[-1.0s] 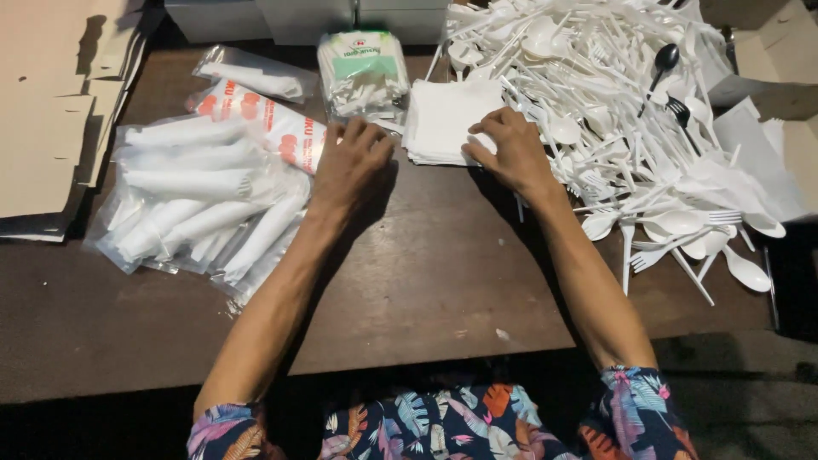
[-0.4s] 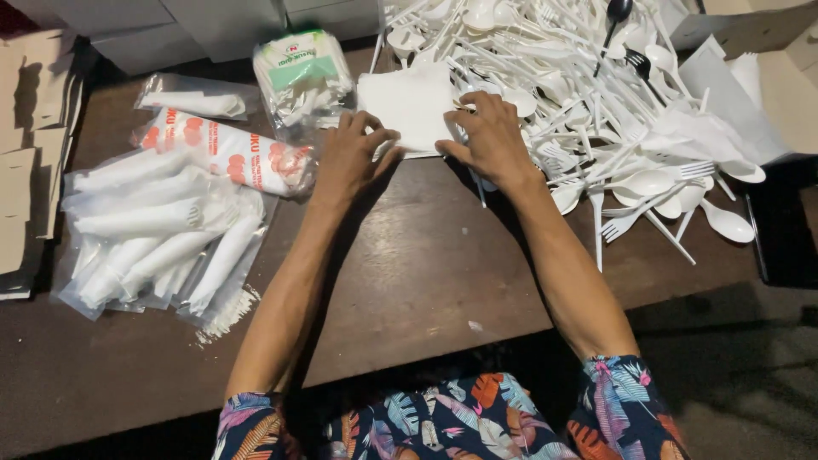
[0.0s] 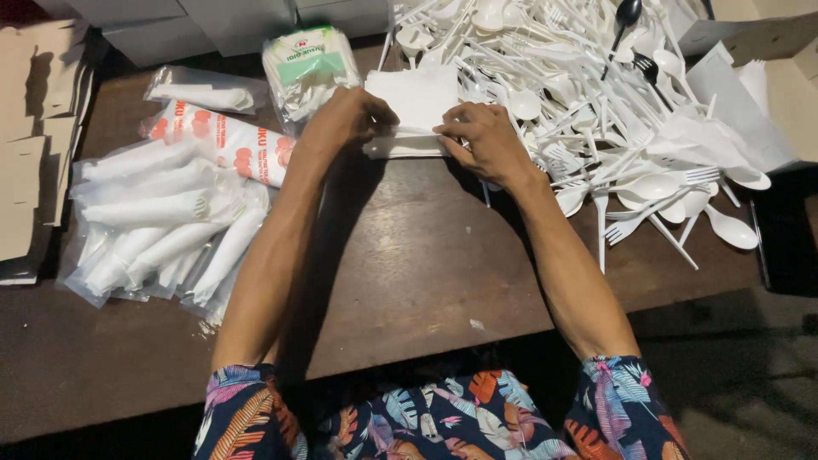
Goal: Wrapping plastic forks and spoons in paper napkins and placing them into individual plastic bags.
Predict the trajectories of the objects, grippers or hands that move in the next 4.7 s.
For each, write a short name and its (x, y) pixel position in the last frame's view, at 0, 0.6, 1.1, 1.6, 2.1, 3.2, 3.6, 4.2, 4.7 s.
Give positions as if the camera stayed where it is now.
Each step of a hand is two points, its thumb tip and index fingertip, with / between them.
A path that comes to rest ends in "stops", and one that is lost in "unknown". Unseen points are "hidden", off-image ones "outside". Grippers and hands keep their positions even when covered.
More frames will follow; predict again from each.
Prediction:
white paper napkin: (412, 102) (414, 118) (428, 104) (410, 182) (404, 214) (401, 233) (409, 236) (407, 249) (407, 249)
left hand: (383, 134)/(397, 124) (398, 94)/(399, 88) (393, 97)/(392, 82) (363, 170)/(359, 150) (356, 191)/(357, 166) (389, 232)/(397, 205) (416, 268)/(404, 207) (392, 275)/(388, 199) (393, 275)/(392, 196)
right hand: (439, 142)/(440, 137) (458, 121)/(456, 104) (465, 92)/(464, 95) (427, 146)/(423, 135) (426, 191)/(416, 150) (459, 259)/(437, 242) (431, 254)/(426, 201) (521, 96)/(540, 77) (559, 80)/(562, 86)

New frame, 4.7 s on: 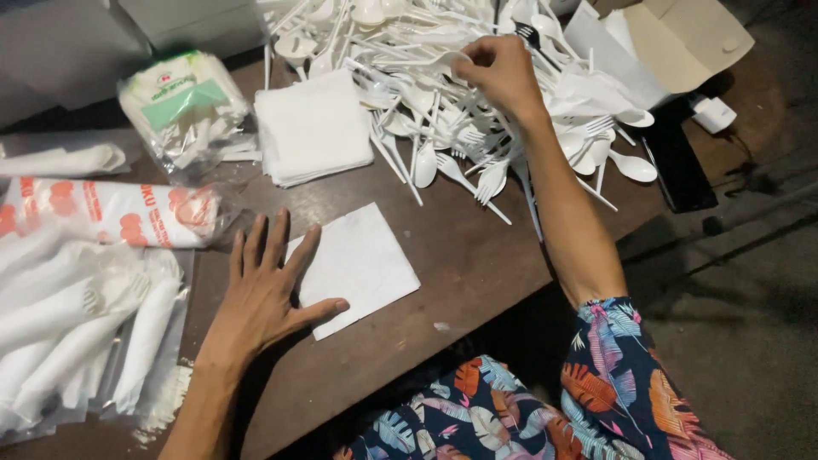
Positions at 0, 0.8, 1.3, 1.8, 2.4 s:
white plastic spoon: (458, 61) (538, 46) (542, 32) (536, 29) (426, 48)
white plastic fork: hidden hidden hidden outside (263, 145)
left hand: (343, 306)/(318, 224) (441, 43)/(454, 24) (439, 32)/(441, 23) outside (272, 149)/(265, 133)
right hand: (452, 64)/(456, 70) (535, 52)/(543, 32) (539, 33)/(532, 55) (531, 44)/(521, 41) (426, 63)/(430, 50)

